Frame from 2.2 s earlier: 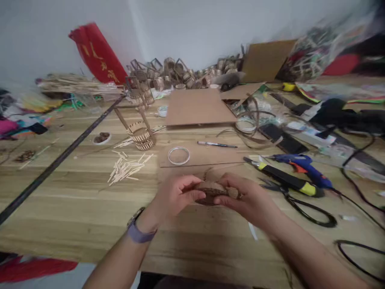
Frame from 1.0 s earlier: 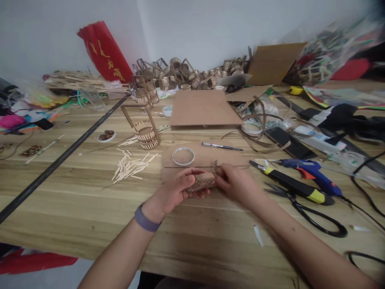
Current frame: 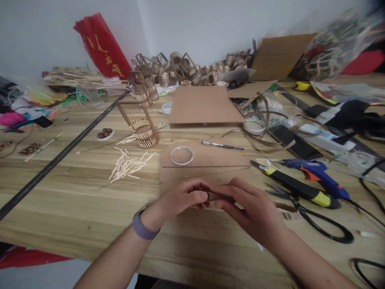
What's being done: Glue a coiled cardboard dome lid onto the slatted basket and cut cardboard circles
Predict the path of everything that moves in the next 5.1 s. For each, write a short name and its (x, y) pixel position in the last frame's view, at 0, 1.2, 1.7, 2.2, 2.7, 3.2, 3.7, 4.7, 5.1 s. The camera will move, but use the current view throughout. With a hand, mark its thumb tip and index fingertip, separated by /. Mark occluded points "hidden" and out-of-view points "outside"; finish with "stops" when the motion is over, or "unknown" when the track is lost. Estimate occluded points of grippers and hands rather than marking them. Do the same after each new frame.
coiled corrugated cardboard disc: (208, 197) (203, 195) (204, 195) (207, 183) (203, 188) (203, 188) (204, 191) (199, 185) (205, 194)
left hand: (212, 196)/(213, 195) (218, 198)/(213, 198) (199, 186)/(207, 186) (202, 182)/(202, 165) (219, 208)/(197, 163) (211, 195)/(198, 168) (217, 201)/(202, 170) (212, 205)/(194, 160) (212, 224)/(204, 164)
right hand: (218, 200)/(208, 189) (210, 202)/(204, 197) (214, 200)/(207, 193) (225, 190)/(218, 182) (224, 202)/(214, 191) (242, 199)/(232, 187) (356, 201)/(345, 187) (220, 197)/(223, 197) (224, 201)/(229, 200)

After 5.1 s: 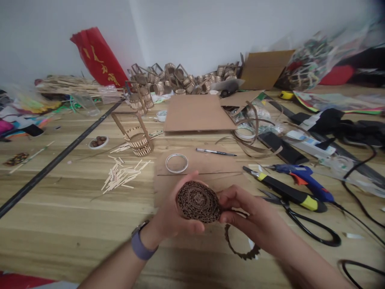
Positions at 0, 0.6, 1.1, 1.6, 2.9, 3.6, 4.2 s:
coiled corrugated cardboard disc: (199, 202) (198, 203) (203, 211) (209, 199) hidden (220, 247) (218, 245)
slatted basket with cardboard handle: (139, 141) (139, 141) (139, 141) (139, 141) (210, 262) (217, 244) (215, 243)
left hand: (205, 234)/(197, 172) (197, 231)/(199, 176) (209, 257)/(204, 179) (168, 180)/(164, 145) unknown
right hand: (216, 210)/(222, 208) (214, 218)/(210, 203) (214, 207)/(219, 213) (218, 198)/(226, 205) unknown

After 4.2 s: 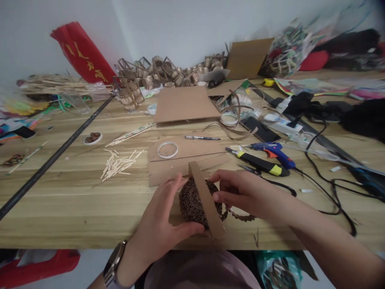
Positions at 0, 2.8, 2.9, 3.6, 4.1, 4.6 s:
coiled corrugated cardboard disc: (199, 201) hidden hidden (197, 173) (186, 165) (187, 167)
slatted basket with cardboard handle: (200, 206) (137, 126) stops
left hand: (198, 222)/(181, 173) (125, 87)/(125, 82) (130, 92)/(131, 87) (198, 165)/(185, 153) (187, 158)/(177, 151) (188, 160)/(179, 152)

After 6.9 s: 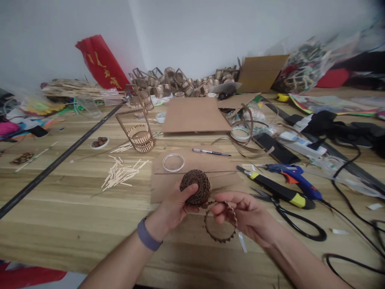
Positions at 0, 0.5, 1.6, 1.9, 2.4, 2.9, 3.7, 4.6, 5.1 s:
coiled corrugated cardboard disc: (196, 188) (203, 199) (205, 202) (207, 204) (206, 205) (209, 211) (209, 203) (215, 199) (213, 201)
left hand: (201, 185)/(201, 183) (209, 195)/(209, 190) (213, 203)/(205, 192) (213, 204)/(206, 193) (213, 204)/(207, 191) (213, 219)/(206, 209) (206, 198)/(207, 200) (206, 195)/(209, 199) (205, 194)/(205, 188)
right hand: (231, 217)/(217, 200) (227, 198)/(219, 198) (222, 190)/(218, 193) (222, 190)/(224, 193) (215, 201)/(222, 197) unknown

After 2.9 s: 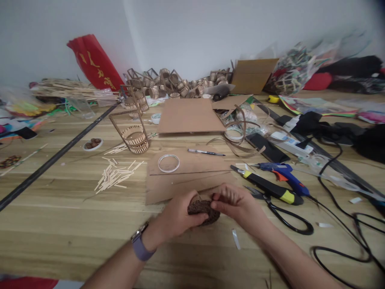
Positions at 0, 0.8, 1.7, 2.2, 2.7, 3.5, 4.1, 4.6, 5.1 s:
coiled corrugated cardboard disc: (203, 210) (203, 202) (209, 199) (207, 200) (206, 195) (205, 190) (201, 203) stops
left hand: (207, 218)/(201, 209) (200, 197)/(201, 199) (200, 195)/(203, 198) (199, 193)/(199, 187) (193, 190)/(197, 180) (200, 196)/(191, 173) (205, 220)/(203, 182) (214, 223)/(208, 185) (214, 222)/(208, 186)

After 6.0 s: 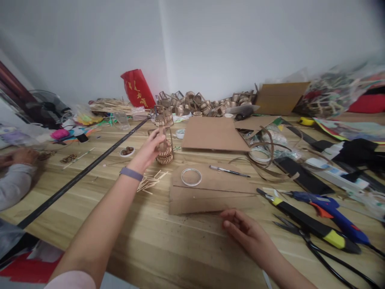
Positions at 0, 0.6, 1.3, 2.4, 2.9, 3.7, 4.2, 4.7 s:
coiled corrugated cardboard disc: (190, 172) (168, 140) (179, 201) (199, 195) (195, 204) (188, 221) (212, 224) (216, 220)
slatted basket with cardboard handle: (176, 160) (187, 168) (203, 202) (203, 202) (203, 202) (198, 174) (199, 154) (201, 151)
right hand: (223, 220)/(220, 219) (227, 216)/(225, 216) (226, 219)/(224, 219) (222, 243)/(211, 237) (223, 231)/(216, 224) (212, 164)/(213, 162) (208, 143)/(209, 142) (212, 140)/(212, 139)

